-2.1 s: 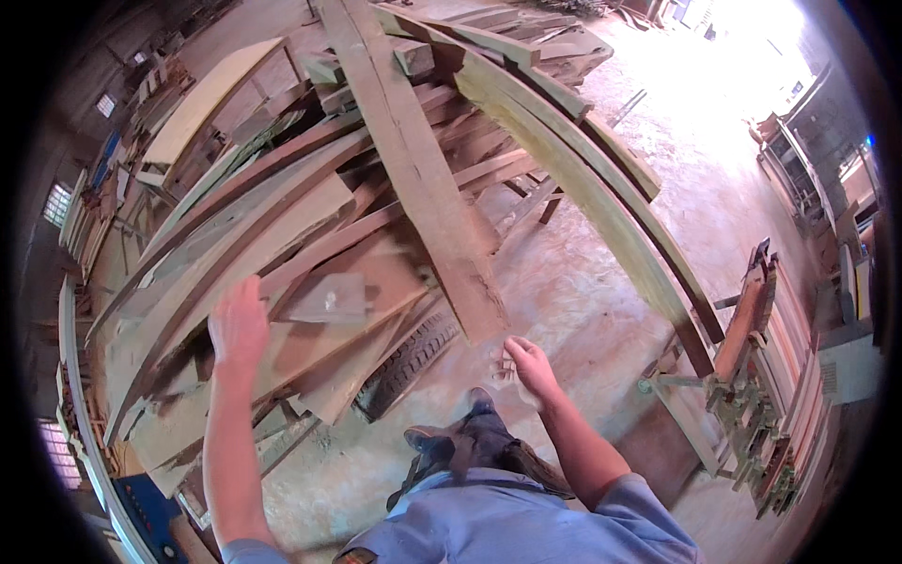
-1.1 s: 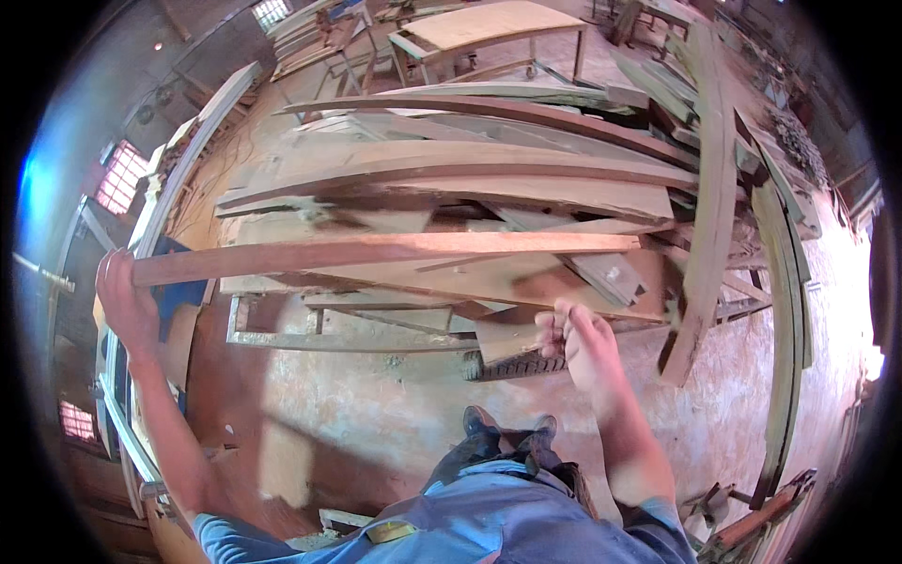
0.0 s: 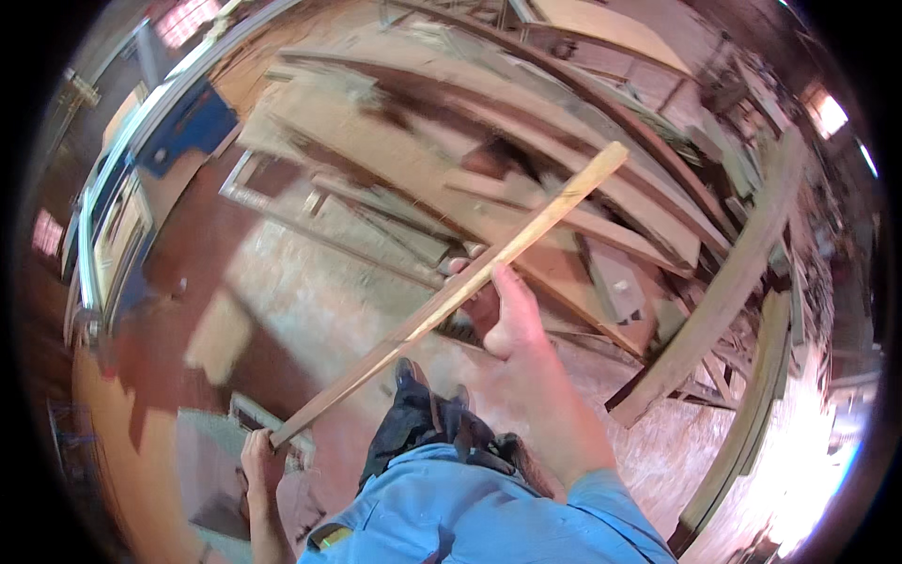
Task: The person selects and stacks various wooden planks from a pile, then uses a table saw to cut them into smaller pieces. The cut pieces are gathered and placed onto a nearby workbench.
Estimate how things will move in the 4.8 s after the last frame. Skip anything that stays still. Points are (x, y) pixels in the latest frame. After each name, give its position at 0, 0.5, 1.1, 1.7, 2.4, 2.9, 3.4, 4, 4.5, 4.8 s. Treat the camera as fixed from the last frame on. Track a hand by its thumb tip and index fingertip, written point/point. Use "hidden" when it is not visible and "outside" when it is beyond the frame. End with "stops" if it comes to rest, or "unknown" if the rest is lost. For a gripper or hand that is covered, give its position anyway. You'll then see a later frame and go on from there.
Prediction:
long thin wooden strip: (451, 293) (396, 344) (288, 391) (249, 491) (235, 515) (220, 500) (195, 477) (119, 328) (104, 229) (100, 212)
left hand: (285, 443)/(272, 435) (339, 495)/(318, 481) (318, 530)/(310, 526) outside (303, 548)/(315, 542) (282, 527)/(300, 515) (271, 502)/(288, 501) (208, 410)/(215, 414) (128, 296)/(145, 294) (120, 261)/(132, 271)
right hand: (504, 260)/(478, 252) (442, 253)/(414, 256) (279, 298)/(275, 309) (284, 360)/(287, 370) (313, 353)/(317, 366) (372, 324)/(379, 335) (381, 317)/(388, 326) (267, 291)/(273, 299) (204, 205)/(205, 212) (177, 158)/(179, 164)

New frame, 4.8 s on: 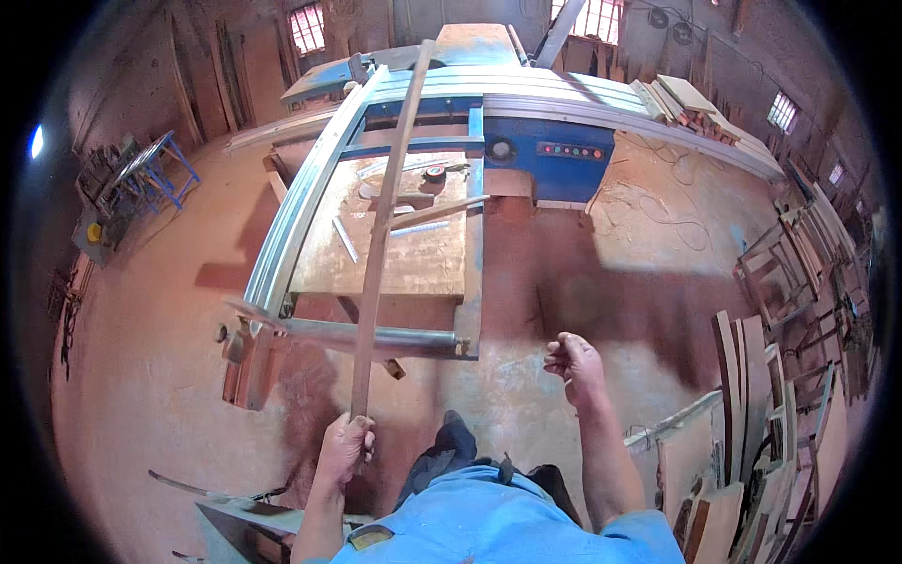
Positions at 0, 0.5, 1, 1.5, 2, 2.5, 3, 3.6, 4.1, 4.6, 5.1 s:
long thin wooden strip: (381, 233) (434, 165) (467, 106) (464, 81) (462, 76) (459, 73) (451, 70) (444, 70) (429, 89) (428, 123) (416, 125)
short yellowish wooden offcut: hidden hidden hidden hidden hidden hidden hidden hidden (441, 57) (441, 57) (467, 53)
metal sliding saw carriage with fence: (486, 87) (486, 87) (486, 87) (486, 87) (486, 87) (486, 87) (470, 86) stops
left hand: (365, 417)/(371, 432) (404, 286)/(390, 299) (458, 178)/(456, 190) (447, 127)/(439, 126) (451, 112)/(442, 107) (451, 105)/(444, 101) (448, 102)/(442, 97) (442, 101)/(436, 97) (440, 105)/(433, 103) (444, 128)/(440, 131) (445, 128)/(440, 135)
right hand: (567, 339)/(558, 340) (523, 228)/(519, 234) (531, 193)/(527, 201) (537, 136)/(534, 142) (471, 101)/(469, 108) (451, 91)/(456, 92) (447, 91)/(451, 88) (440, 91)/(444, 89) (449, 87)/(448, 89) (448, 62)/(444, 63) (465, 57)/(468, 59)

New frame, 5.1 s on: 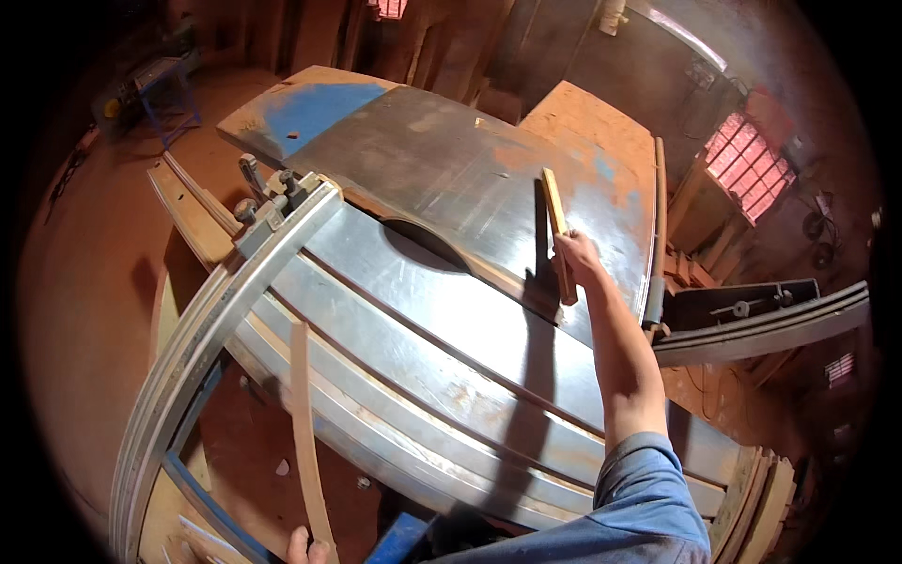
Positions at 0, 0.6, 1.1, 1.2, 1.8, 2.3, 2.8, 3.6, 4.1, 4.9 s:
long thin wooden strip: (304, 437) (351, 458) outside hidden hidden hidden hidden hidden hidden hidden
short yellowish wooden offcut: (560, 235) (371, 478) outside hidden hidden hidden hidden hidden hidden hidden
left hand: (319, 540)/(313, 528) (388, 553)/(380, 538) outside outside unknown
right hand: (553, 232)/(555, 238) (392, 495)/(370, 467) outside outside unknown

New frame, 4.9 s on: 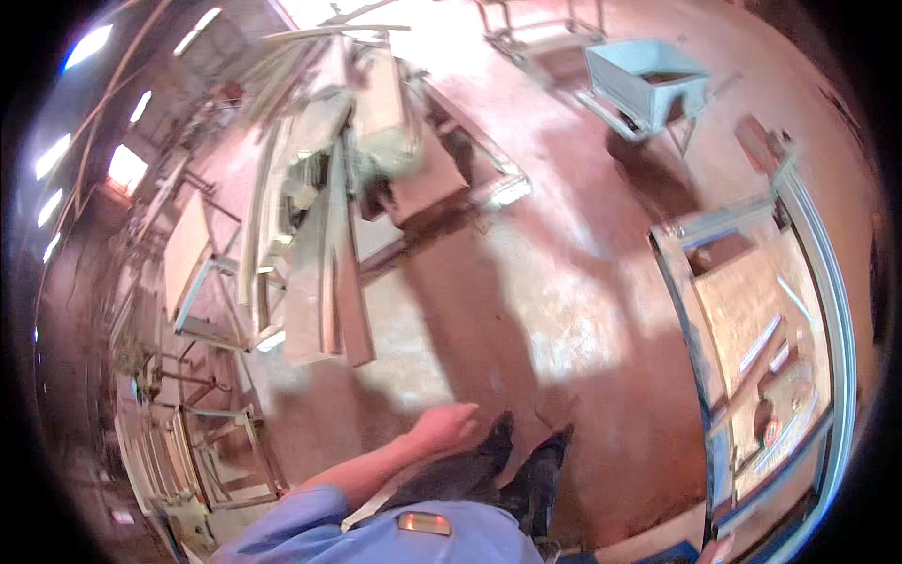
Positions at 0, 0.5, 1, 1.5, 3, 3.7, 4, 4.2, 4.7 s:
wide cracked wooden plank: (338, 30) (338, 30) (338, 30) (338, 30) (338, 30) (338, 30) (338, 30) (344, 30) (353, 18)
left hand: (472, 425)/(475, 409) (469, 442)/(468, 429) (447, 357)/(447, 345) (416, 268)/(420, 265) (442, 152)/(432, 163) (427, 95)/(419, 102) (427, 85)/(421, 94) (426, 65)/(418, 77) (411, 48)/(405, 55)
right hand: (716, 529)/(735, 533) (738, 495)/(745, 502) (776, 465)/(777, 461) (634, 269)/(630, 267) (524, 101)/(526, 105) (446, 43)/(448, 49) (422, 44)/(423, 51) (412, 43)/(410, 51) (412, 31)/(410, 37)

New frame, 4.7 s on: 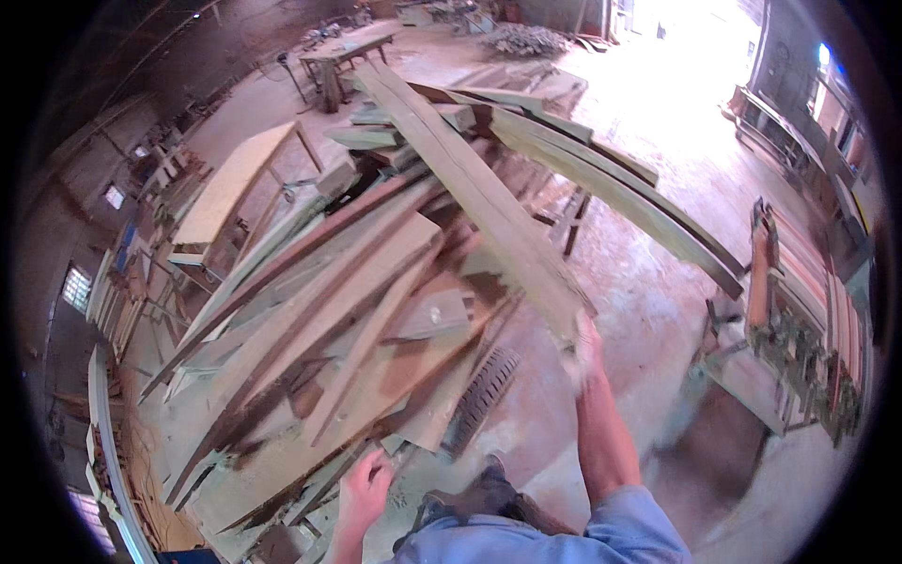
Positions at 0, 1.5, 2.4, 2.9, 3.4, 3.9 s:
wide cracked wooden plank: (479, 195) (420, 226) (400, 280) (357, 398) (292, 517) (263, 537)
left hand: (388, 469)/(380, 454) (445, 361)/(436, 339) (429, 514)/(374, 471) outside outside outside
right hand: (578, 312)/(571, 306) (463, 258)/(457, 253) (416, 249)/(379, 265) (376, 395)/(351, 392) (308, 487)/(279, 488) (214, 488)/(220, 468)

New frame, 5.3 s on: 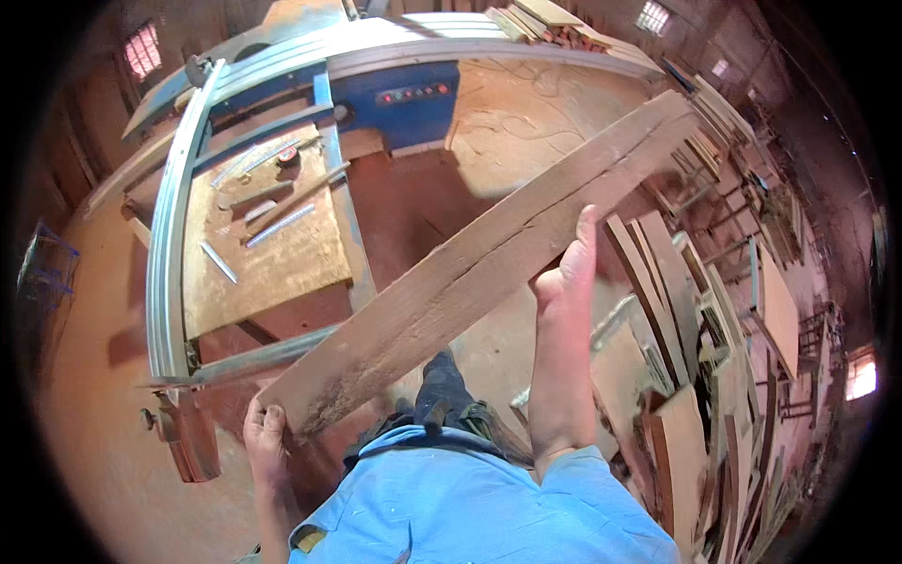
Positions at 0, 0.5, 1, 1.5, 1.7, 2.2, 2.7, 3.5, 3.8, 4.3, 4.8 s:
wide cracked wooden plank: (486, 261) (426, 157) (392, 153) (393, 109) (397, 87) (370, 52) (335, 42) (300, 55) (290, 61) (291, 62) (281, 66)
left hand: (274, 405)/(279, 391) (257, 296)/(271, 293) (269, 295)/(279, 295) (297, 257)/(280, 257) (319, 222)/(299, 219) (327, 149)/(314, 150) (353, 97)/(311, 84) (307, 80)/(282, 88) (287, 83)/(274, 92) (292, 75)/(287, 87) (278, 83)/(278, 94)
right hand: (590, 205)/(559, 198) (471, 110)/(458, 120) (438, 98)/(436, 118) (422, 84)/(405, 87) (420, 69)/(403, 71) (386, 35)/(369, 41) (341, 42)/(329, 51) (315, 59)/(311, 67) (321, 93)/(313, 94) (317, 100)/(314, 99) (322, 100)/(318, 101)

